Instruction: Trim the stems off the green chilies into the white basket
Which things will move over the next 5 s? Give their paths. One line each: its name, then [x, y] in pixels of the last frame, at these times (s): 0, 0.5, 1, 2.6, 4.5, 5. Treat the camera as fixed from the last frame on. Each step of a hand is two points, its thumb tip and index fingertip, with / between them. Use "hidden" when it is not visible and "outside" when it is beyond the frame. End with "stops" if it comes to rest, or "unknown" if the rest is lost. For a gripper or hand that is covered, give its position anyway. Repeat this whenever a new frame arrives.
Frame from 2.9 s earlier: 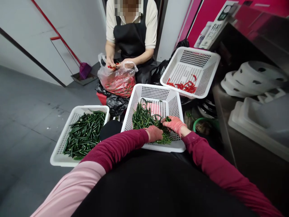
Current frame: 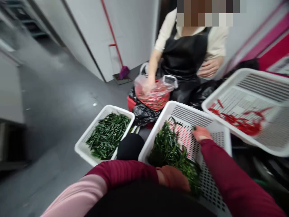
handful of green chilies: [195, 128] [125, 125] hidden hidden hidden hidden
right hand: [193, 131]/[193, 131] [123, 117]/[125, 119] [197, 146]/[196, 144] [186, 153]/[186, 151] unknown

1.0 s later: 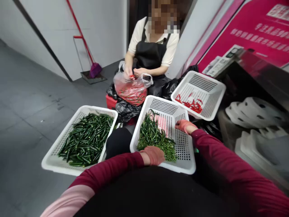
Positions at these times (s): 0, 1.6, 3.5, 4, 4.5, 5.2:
handful of green chilies: hidden hidden hidden hidden [166, 154] [166, 131]
left hand: [161, 159]/[159, 162] [166, 155]/[163, 158] unknown
right hand: [173, 126]/[172, 126] [166, 135]/[166, 134] unknown

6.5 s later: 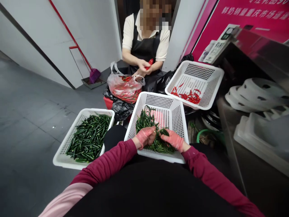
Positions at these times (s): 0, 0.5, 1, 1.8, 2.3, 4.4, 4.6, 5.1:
handful of green chilies: [164, 133] [176, 142] [168, 138] [170, 137] [169, 146] [168, 123] [175, 131] [166, 143]
left hand: [156, 131]/[156, 137] [159, 139]/[157, 138] [165, 132]/[162, 140] [157, 137]/[153, 144] [164, 136]/[159, 142] unknown
right hand: [162, 136]/[162, 135] [168, 139]/[170, 137] [162, 140]/[162, 138] [168, 140]/[167, 139] [163, 145]/[164, 148] [164, 129]/[164, 127] [170, 133]/[171, 133] [160, 147]/[162, 147]

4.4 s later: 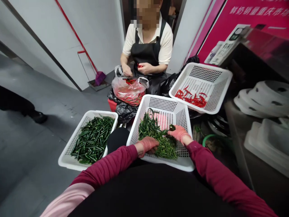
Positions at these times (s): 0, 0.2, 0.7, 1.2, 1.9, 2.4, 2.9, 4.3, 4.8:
handful of green chilies: [172, 128] [179, 136] [170, 149] [172, 146] [176, 142] [160, 127] [168, 137] hidden hidden
right hand: [167, 133]/[168, 132] [174, 138]/[175, 138] [164, 153]/[166, 153] [164, 142]/[163, 139] [170, 136]/[169, 137] [161, 130]/[158, 126] [164, 143]/[165, 142] [103, 121]/[107, 120] [162, 131]/[161, 129]

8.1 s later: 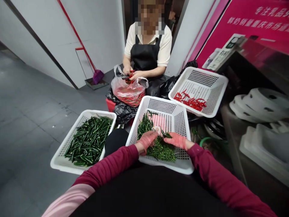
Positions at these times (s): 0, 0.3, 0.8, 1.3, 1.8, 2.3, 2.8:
handful of green chilies: [167, 136] [169, 148] [170, 153] [166, 155] [167, 146] [168, 140] [169, 135]
left hand: [158, 133]/[158, 138] [164, 140]/[161, 146] [167, 148]/[172, 147] [165, 151]/[166, 152] [163, 149]/[165, 151] unknown
right hand: [164, 139]/[163, 139] [164, 154]/[169, 157] [167, 161]/[167, 159] [163, 161]/[168, 165] [168, 156]/[168, 151] [155, 140]/[157, 134] [170, 140]/[173, 140]

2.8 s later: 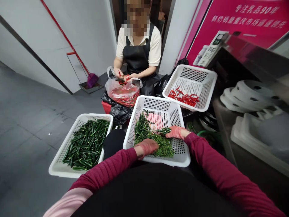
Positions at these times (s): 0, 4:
left hand: [159, 146]/[157, 148] [145, 156]/[143, 160]
right hand: [167, 136]/[169, 136] [158, 135]/[156, 134]

